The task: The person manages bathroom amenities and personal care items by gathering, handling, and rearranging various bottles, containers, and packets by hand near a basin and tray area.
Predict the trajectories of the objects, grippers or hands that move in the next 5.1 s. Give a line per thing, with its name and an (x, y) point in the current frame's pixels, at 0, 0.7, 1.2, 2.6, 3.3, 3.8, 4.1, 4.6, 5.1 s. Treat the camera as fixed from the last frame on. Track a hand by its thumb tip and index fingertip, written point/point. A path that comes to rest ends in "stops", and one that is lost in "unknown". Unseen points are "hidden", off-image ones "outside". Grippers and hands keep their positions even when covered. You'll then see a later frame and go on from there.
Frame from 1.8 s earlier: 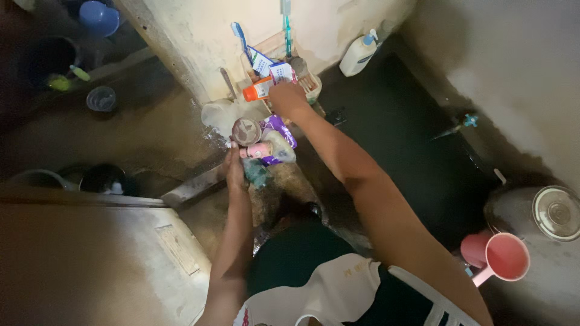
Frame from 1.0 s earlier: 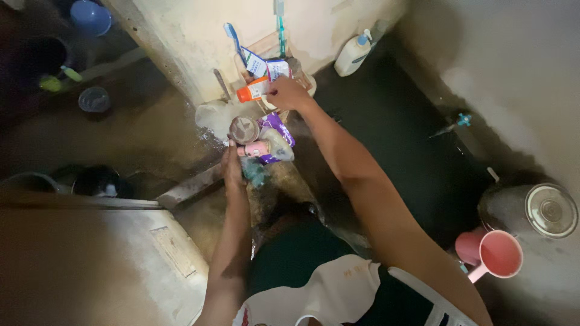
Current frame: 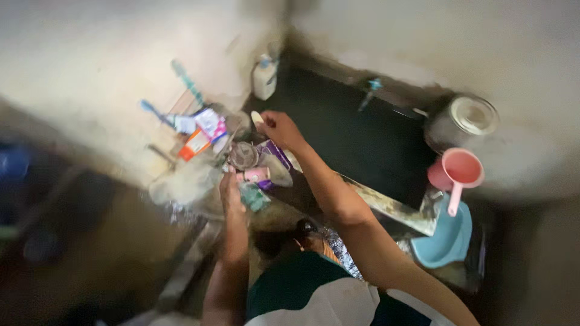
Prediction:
bunch of toiletries (round jar, pink bottle, purple packet, wrappers): (257, 171) (409, 213) (514, 296) (432, 213) (293, 178) (245, 168) (247, 158) (250, 157) (252, 154)
small white soap piece: (257, 119) (472, 205) outside (485, 206) (303, 144) hidden hidden hidden hidden
white, pink and purple sachet: (210, 123) (210, 123) (210, 123) (210, 123) (210, 123) (210, 123) (224, 90) (228, 74) (225, 68)
left hand: (230, 169)/(239, 166) (401, 188)/(402, 192) (524, 269)/(515, 280) (419, 191)/(416, 188) (267, 173)/(276, 169) (217, 171)/(228, 170) (220, 164)/(229, 161) (224, 162)/(235, 161) (226, 158)/(238, 158)
right hand: (257, 125)/(259, 124) (472, 207)/(472, 203) outside (486, 206)/(487, 198) (308, 142)/(308, 135) (235, 100)/(239, 96) (228, 84)/(221, 69) (226, 61)/(227, 61) (231, 57)/(231, 55)

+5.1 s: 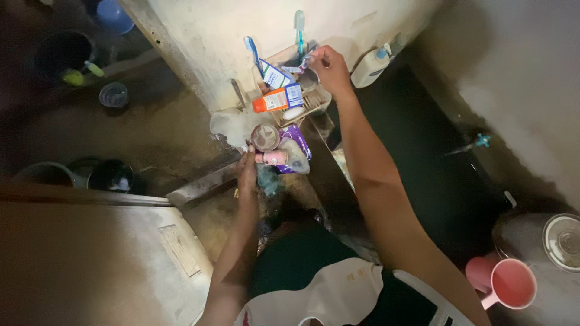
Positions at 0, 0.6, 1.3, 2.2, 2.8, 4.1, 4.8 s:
blue and white toothpaste tube: (275, 75) (275, 75) (274, 73) (288, 87) (275, 81) (276, 100) (276, 100)
right hand: (312, 59)/(313, 57) (303, 87)/(305, 54) (282, 88)/(284, 69) (293, 77)/(287, 68) (287, 77)/(283, 73) (298, 86)/(294, 81) (296, 73)/(295, 71)

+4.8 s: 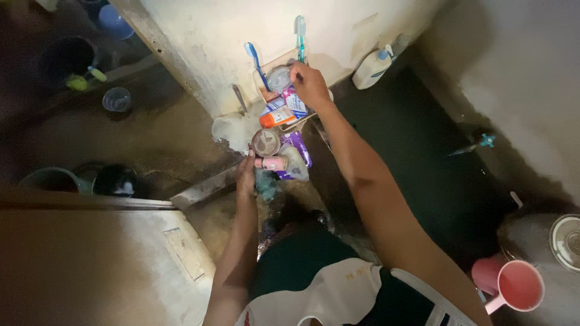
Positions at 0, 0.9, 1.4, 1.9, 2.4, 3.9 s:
white, pink and purple sachet: hidden hidden hidden (290, 74) (303, 65) (317, 72)
right hand: (296, 79)/(295, 77) (292, 84)/(290, 74) (295, 85)/(295, 82) (300, 72)/(300, 70) (315, 62)/(316, 61) (319, 80)/(319, 55)

